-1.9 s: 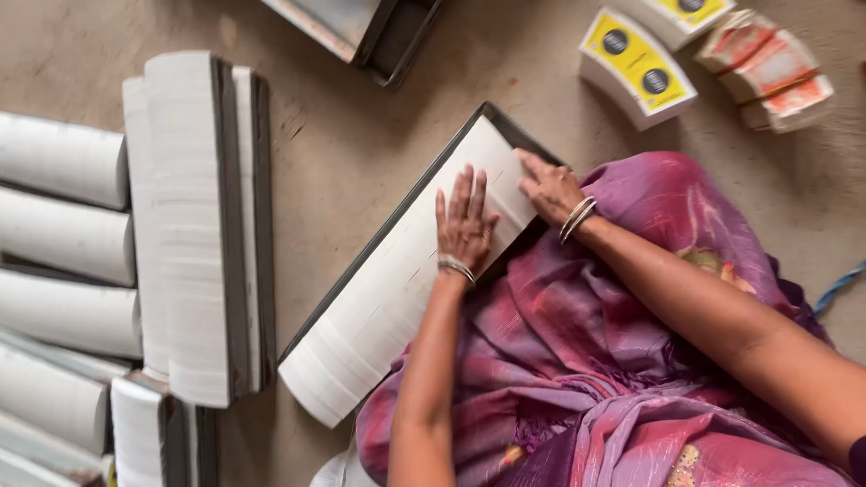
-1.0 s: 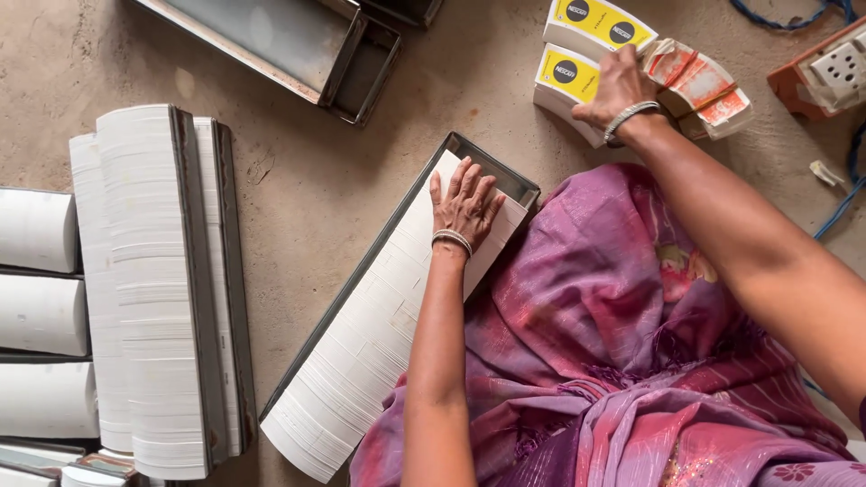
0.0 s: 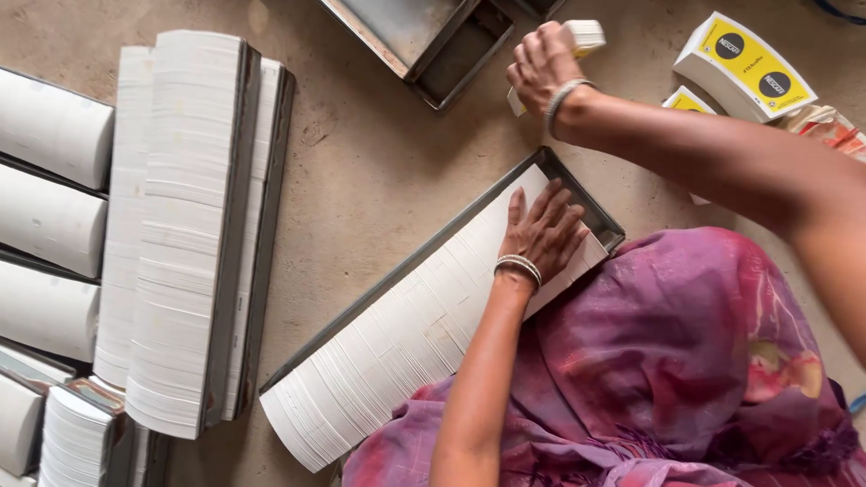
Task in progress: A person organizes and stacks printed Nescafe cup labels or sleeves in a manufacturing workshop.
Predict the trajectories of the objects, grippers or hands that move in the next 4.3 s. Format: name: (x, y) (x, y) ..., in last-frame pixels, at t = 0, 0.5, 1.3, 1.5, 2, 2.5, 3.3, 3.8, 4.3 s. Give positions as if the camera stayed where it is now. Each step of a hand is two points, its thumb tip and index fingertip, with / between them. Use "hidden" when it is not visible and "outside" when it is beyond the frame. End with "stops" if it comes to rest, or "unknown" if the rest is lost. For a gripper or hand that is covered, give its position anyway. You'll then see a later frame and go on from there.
long metal tray packed with white cup sleeves: (433, 308) (433, 308) (433, 308) (433, 308) (433, 308) (433, 308) (455, 299) (421, 273) (421, 273)
red and white rubber-banded paper bundle: (828, 130) (828, 130) (828, 130) (828, 130) (828, 130) (828, 130) (828, 130) outside hidden
batch of yellow Nescafe sleeves: (558, 57) (588, 81) (580, 199) (584, 198) (584, 201) (577, 200) hidden hidden hidden
left hand: (583, 232)/(576, 209) (586, 233)/(580, 212) (571, 225)/(575, 206) (567, 224)/(573, 207) (571, 227)/(574, 208) (572, 233)/(577, 199) (534, 169)/(531, 154) (603, 258)/(606, 209) (589, 284)/(588, 249)
right hand: (558, 89)/(531, 55) (595, 95)/(591, 62) (581, 205)/(590, 180) (584, 207)/(586, 182) (584, 214)/(584, 180) (591, 231)/(602, 210) (609, 240)/(616, 194) (851, 168)/outside unknown

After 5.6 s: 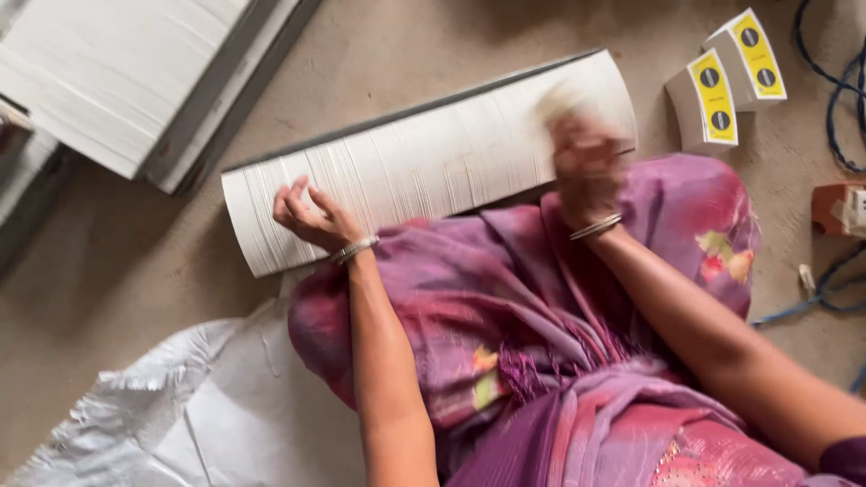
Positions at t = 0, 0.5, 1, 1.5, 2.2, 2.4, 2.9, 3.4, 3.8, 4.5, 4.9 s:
red and white rubber-banded paper bundle: (571, 124) (526, 101) (451, 178) (381, 148) (306, 182) (355, 218) (236, 202) (170, 250) (216, 192) (297, 163) (351, 149)
left hand: (309, 186)/(301, 180) (309, 185)/(303, 177) (307, 186)/(309, 179) (477, 268)/(475, 263) (508, 256)/(508, 251) (509, 255)/(509, 252) (524, 248)/(514, 240) (528, 253)/(521, 235) (538, 256)/(528, 235) (547, 263)/(536, 242) (543, 266)/(530, 244)
right hand: (573, 145)/(582, 112) (527, 148)/(526, 102) (466, 184)/(453, 156) (412, 181)/(390, 147) (361, 198)/(317, 177) (379, 199)/(338, 190) (304, 219)/(253, 190) (229, 242)/(187, 224) (246, 181)/(204, 150) (324, 158)/(285, 111) (374, 149)/(346, 104)

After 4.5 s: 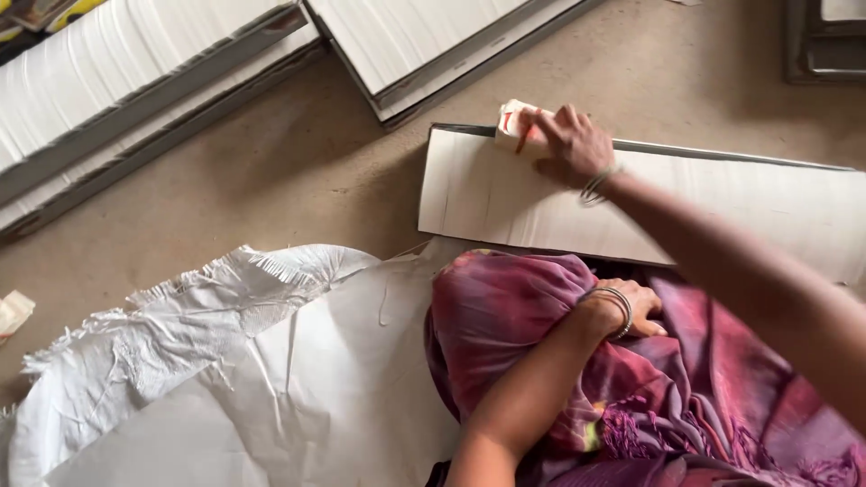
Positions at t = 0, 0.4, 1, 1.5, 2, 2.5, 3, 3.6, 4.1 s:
red and white rubber-banded paper bundle: (525, 129) (572, 140) (701, 97) (712, 168) (799, 160) (830, 171) (841, 250) (700, 207) (758, 163)
left hand: (663, 336)/(655, 313) (660, 335)/(651, 311) (659, 345)/(650, 322) (644, 344)/(632, 324) (641, 345)/(630, 324) (632, 337)/(619, 317) (627, 342)/(613, 319) (627, 344)/(616, 323) (629, 349)/(617, 325)
right hand: (533, 140)/(533, 87) (579, 153)/(579, 106) (657, 161)/(671, 124) (708, 189)/(729, 146) (756, 205)/(800, 171) (797, 221)/(849, 184) (818, 269)/outside (702, 224)/(730, 193) (708, 212)/(733, 171)

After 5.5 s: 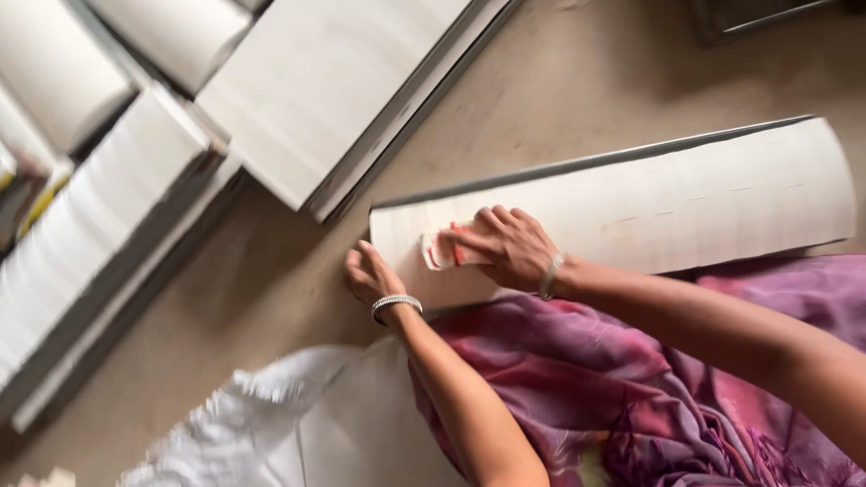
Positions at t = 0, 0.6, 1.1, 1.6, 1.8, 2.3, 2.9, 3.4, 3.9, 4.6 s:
long metal tray packed with white cup sleeves: (609, 214) (628, 219) (667, 190) (653, 200) (644, 194) (633, 201) (592, 189) (569, 220) (593, 203) (586, 220)
red and white rubber-banded paper bundle: (453, 246) (598, 88) stops
left hand: (361, 245)/(352, 253) (366, 246)/(373, 275) (357, 251)/(368, 267) (357, 280)/(345, 281) (350, 279)/(356, 277) (341, 290)/(363, 262) (335, 268)/(354, 263) (337, 254)/(363, 276) (416, 207)/(420, 196) (450, 230)/(435, 199)
right hand: (470, 255)/(444, 216) (801, 118)/(821, 126) outside (854, 225)/(845, 233) (811, 272)/(808, 276) (710, 291)/(717, 294) (418, 265)/(435, 264) (343, 297)/(364, 304) (474, 239)/(471, 226) (531, 223)/(527, 188)

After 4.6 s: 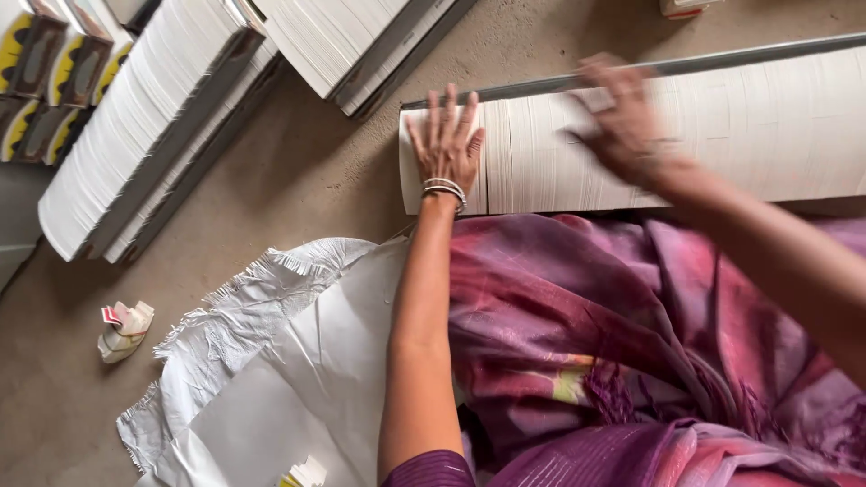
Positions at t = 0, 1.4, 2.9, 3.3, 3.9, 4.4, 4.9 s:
long metal tray packed with white cup sleeves: (649, 133) (670, 124) (706, 129) (680, 126) stops
left hand: (484, 130)/(472, 92) (654, 137)/(626, 38) outside outside outside outside outside
right hand: (581, 130)/(584, 86) outside outside outside outside outside outside

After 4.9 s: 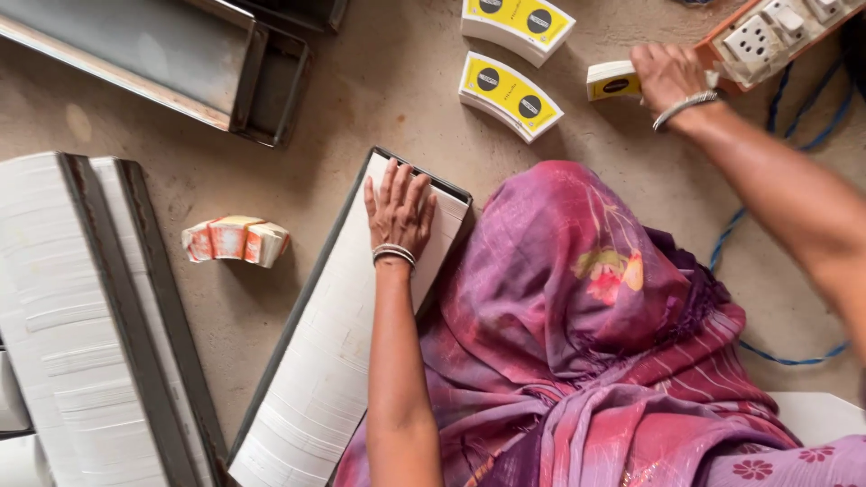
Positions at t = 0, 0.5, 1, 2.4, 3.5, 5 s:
thin batch of yellow Nescafe sleeves: (643, 78) (656, 93) (639, 111) (497, 134) (437, 174) (431, 203)
left hand: (433, 193)/(425, 174) (431, 193)/(423, 174) (425, 198)/(418, 181) (436, 201)/(426, 183) (429, 201)/(416, 180) (265, 232)/(219, 275)
right hand: (648, 78)/(649, 70) (658, 113)/(660, 93) (614, 125)/(628, 93) (456, 125)/(467, 118) (393, 164)/(424, 163) (471, 211)/(476, 197)

